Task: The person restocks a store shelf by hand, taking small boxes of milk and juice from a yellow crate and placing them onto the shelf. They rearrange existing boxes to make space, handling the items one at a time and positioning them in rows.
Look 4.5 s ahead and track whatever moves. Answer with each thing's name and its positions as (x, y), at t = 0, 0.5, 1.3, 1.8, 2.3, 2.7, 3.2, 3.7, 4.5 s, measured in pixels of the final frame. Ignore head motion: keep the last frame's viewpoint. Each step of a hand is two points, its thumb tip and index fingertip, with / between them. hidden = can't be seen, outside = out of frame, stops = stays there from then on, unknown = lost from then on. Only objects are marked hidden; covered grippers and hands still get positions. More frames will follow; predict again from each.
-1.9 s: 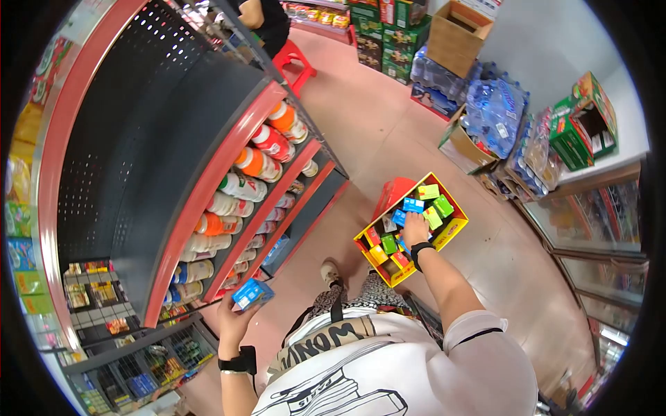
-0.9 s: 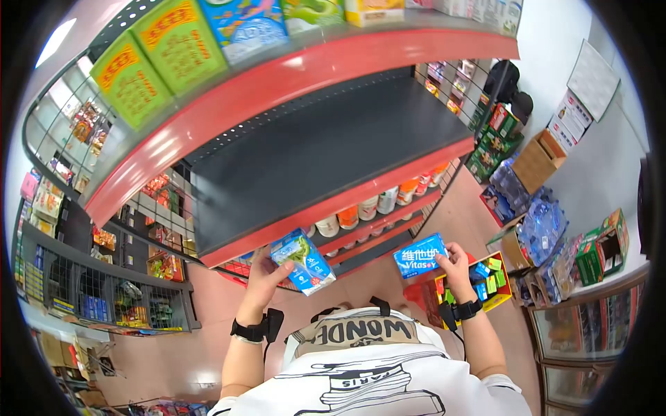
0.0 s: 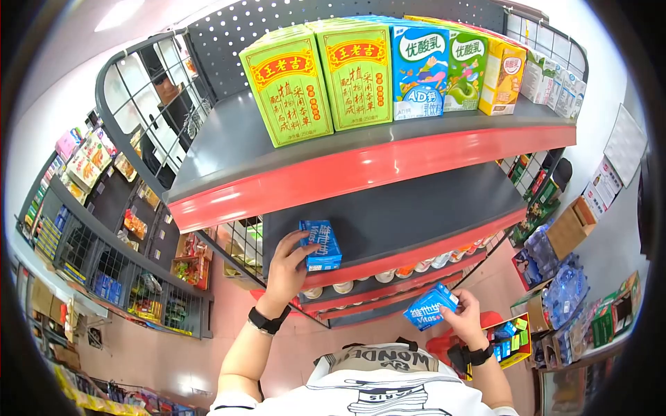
blue Vitasoy carton: (321, 244) (315, 248) (324, 235) (288, 194) (269, 200) (277, 199) stops
blue Vitasoy carton: (431, 307) (427, 306) (441, 309) (337, 231) (302, 226) (280, 220) (263, 212) (289, 224) (275, 229)
left hand: (299, 262)/(316, 247) (295, 266)/(311, 238) (312, 249)/(321, 219) (308, 207)/(280, 201) (280, 213)/(264, 203) (260, 208)/(251, 206) (252, 208)/(262, 204) (353, 248)/(325, 226) (481, 304)/(489, 292)
right hand: (441, 309)/(447, 299) (436, 308)/(442, 299) (451, 312)/(457, 300) (358, 239)/(363, 218) (314, 237)/(325, 214) (301, 236)/(310, 222) (292, 232)/(295, 224) (443, 301)/(443, 279) (487, 359)/(494, 355)

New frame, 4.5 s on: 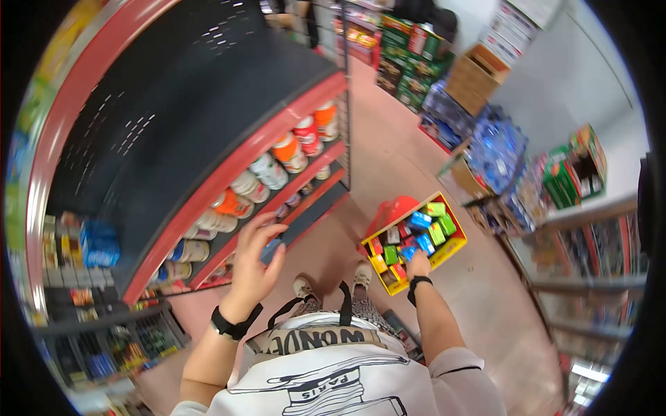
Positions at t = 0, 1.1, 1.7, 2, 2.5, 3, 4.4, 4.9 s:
blue Vitasoy carton: (410, 252) (81, 290) (92, 287) (97, 285) (98, 284) (98, 283) (108, 283) (108, 283)
blue Vitasoy carton: (426, 243) hidden hidden hidden hidden hidden (425, 244) (410, 249)
left hand: (282, 247)/(283, 229) (99, 268)/(88, 277) (107, 270)/(96, 282) (116, 272)/(99, 284) (116, 273)/(99, 284) (117, 274)/(96, 287) (298, 271)/(300, 249) (337, 268)/(339, 245)
right hand: (408, 261)/(416, 254) (118, 249)/(108, 232) (87, 248)/(85, 243) (93, 260)/(88, 252) (82, 231)/(78, 219) (91, 246)/(82, 233) (421, 257)/(433, 249) (407, 259)/(415, 247)

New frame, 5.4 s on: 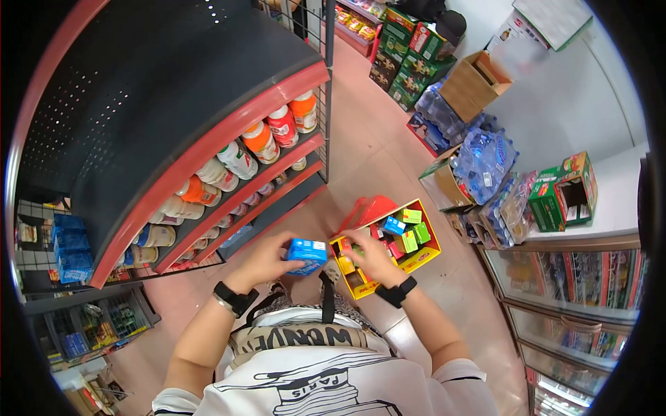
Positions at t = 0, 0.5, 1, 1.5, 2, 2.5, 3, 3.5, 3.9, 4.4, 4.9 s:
blue Vitasoy carton: (307, 256) (216, 269) (136, 259) (78, 230) (87, 232) (87, 236) (86, 243) (86, 242) (85, 243) stops
blue Vitasoy carton: (393, 226) (386, 224) (383, 230) (338, 215) (89, 205) (86, 208) (86, 203) (78, 212) (76, 213) (75, 215) (80, 219)
left hand: (304, 268)/(300, 245) (213, 277)/(200, 255) (127, 280)/(110, 263) (68, 245)/(53, 232) (75, 252)/(56, 224) (72, 252)/(61, 224) (72, 262)/(63, 235) (71, 258)/(62, 236) (71, 260)/(61, 238) (70, 263)/(61, 239) (66, 262)/(58, 241)
right hand: (342, 254)/(346, 233) (390, 226)/(391, 217) (388, 235)/(391, 223) (349, 223)/(358, 201) (92, 209)/(77, 173) (81, 217)/(73, 196) (87, 209)/(88, 185) (86, 218)/(81, 198) (86, 219)/(80, 205) (86, 222)/(80, 204) (142, 260)/(120, 238)

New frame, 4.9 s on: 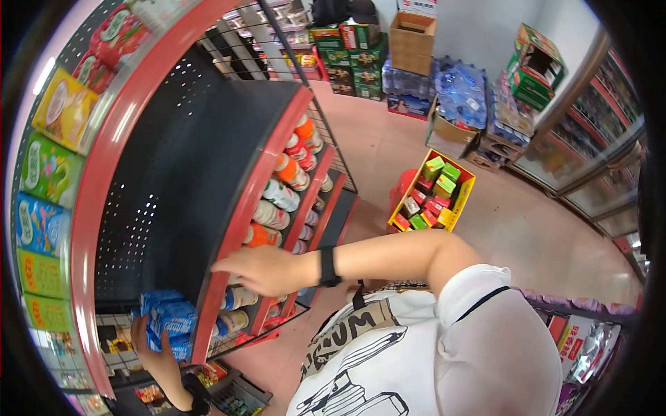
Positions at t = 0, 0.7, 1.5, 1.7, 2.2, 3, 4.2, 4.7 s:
lime-green Wanglaoji tea carton: (444, 186) (446, 181) (424, 198) (421, 197) (359, 236) (278, 283) (158, 297) (162, 294)
lime-green Wanglaoji tea carton: (434, 166) (434, 166) (434, 166) (434, 166) (431, 168) (415, 173) (152, 255) (157, 258)
left hand: (160, 334)/(146, 316) (347, 260)/(345, 235) (401, 228)/(392, 206) (414, 222)/(406, 200) (355, 260)/(339, 250) (289, 289)/(267, 281) (168, 301)/(150, 284) (167, 305)/(150, 284)
right hand: (243, 280)/(217, 267) (451, 200)/(455, 190) (426, 214)/(425, 203) (421, 223)/(415, 211) (436, 172)/(433, 157) (420, 172)/(422, 161) (153, 268)/(150, 250) (172, 262)/(157, 251)

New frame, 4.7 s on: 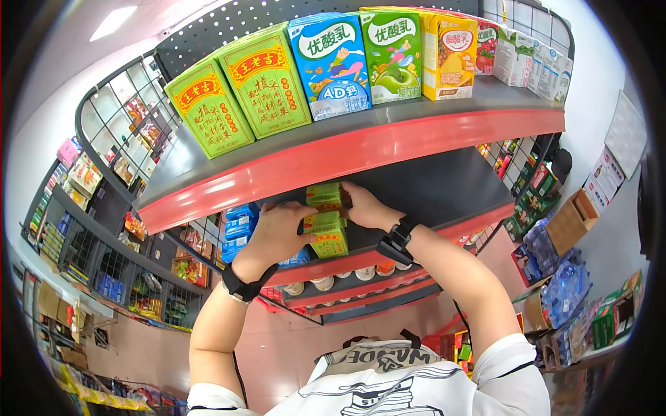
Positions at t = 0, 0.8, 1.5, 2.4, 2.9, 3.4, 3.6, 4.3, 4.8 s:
lime-green Wanglaoji tea carton: (327, 233) (324, 234) (320, 236) (312, 231) stops
lime-green Wanglaoji tea carton: (325, 197) (316, 200) (309, 204) stops
green yogurt drink carton: (516, 338) (516, 338) (516, 338) (516, 338) (512, 337) (483, 335) (464, 328) (392, 334) (397, 322)
green yogurt drink carton: (465, 351) (465, 351) (465, 351) (465, 351) (465, 351) (465, 351) (465, 351) (465, 345) (486, 347)
left hand: (311, 241)/(315, 212) (311, 241)/(312, 215) (298, 237)/(306, 211) (402, 281)/(417, 267) (484, 316)/(492, 307) (482, 338)/(488, 325) (466, 333)/(468, 320) (400, 340)/(397, 328) (405, 327)/(401, 314)
right hand: (335, 214)/(331, 192) (333, 214)/(323, 196) (363, 228)/(367, 201) (505, 360)/(512, 354) (507, 345)/(516, 342) (483, 344)/(486, 331) (473, 340)/(478, 324) (459, 350)/(469, 349) (496, 350)/(492, 349)

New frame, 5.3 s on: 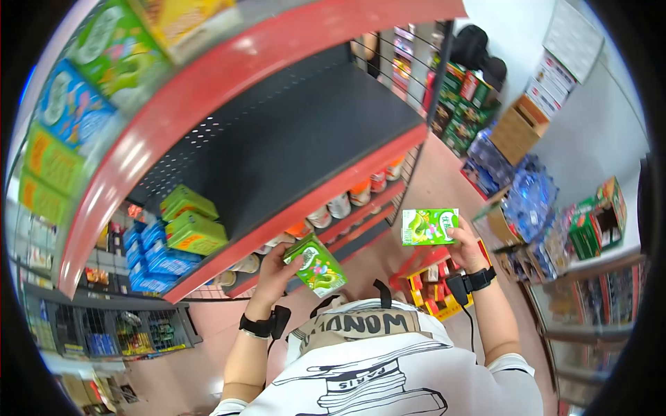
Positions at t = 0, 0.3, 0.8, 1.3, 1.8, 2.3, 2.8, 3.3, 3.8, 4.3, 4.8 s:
green yogurt drink carton: (315, 265) (284, 257) (234, 194) (237, 203) (241, 206) (239, 207) (232, 210) (226, 214) stops
green yogurt drink carton: (430, 227) (357, 185) (252, 160) (221, 169) (216, 175) (216, 175) (218, 185) stops
left hand: (302, 258)/(300, 250) (266, 268)/(258, 246) (221, 207)/(203, 185) (218, 219)/(201, 196) (223, 219)/(205, 196) (219, 221)/(202, 198) (222, 232)/(204, 208) (318, 293)/(320, 273) (356, 292)/(354, 279) (336, 316)/(334, 309) (332, 318)/(332, 313)
right hand: (451, 228)/(440, 211) (371, 183)/(367, 160) (245, 164)/(244, 141) (214, 177)/(213, 165) (209, 182)/(204, 169) (211, 183)/(204, 169) (230, 167)/(229, 144) (441, 282)/(444, 276) (449, 304)/(449, 301) (428, 300)/(428, 294) (429, 303)/(428, 292)

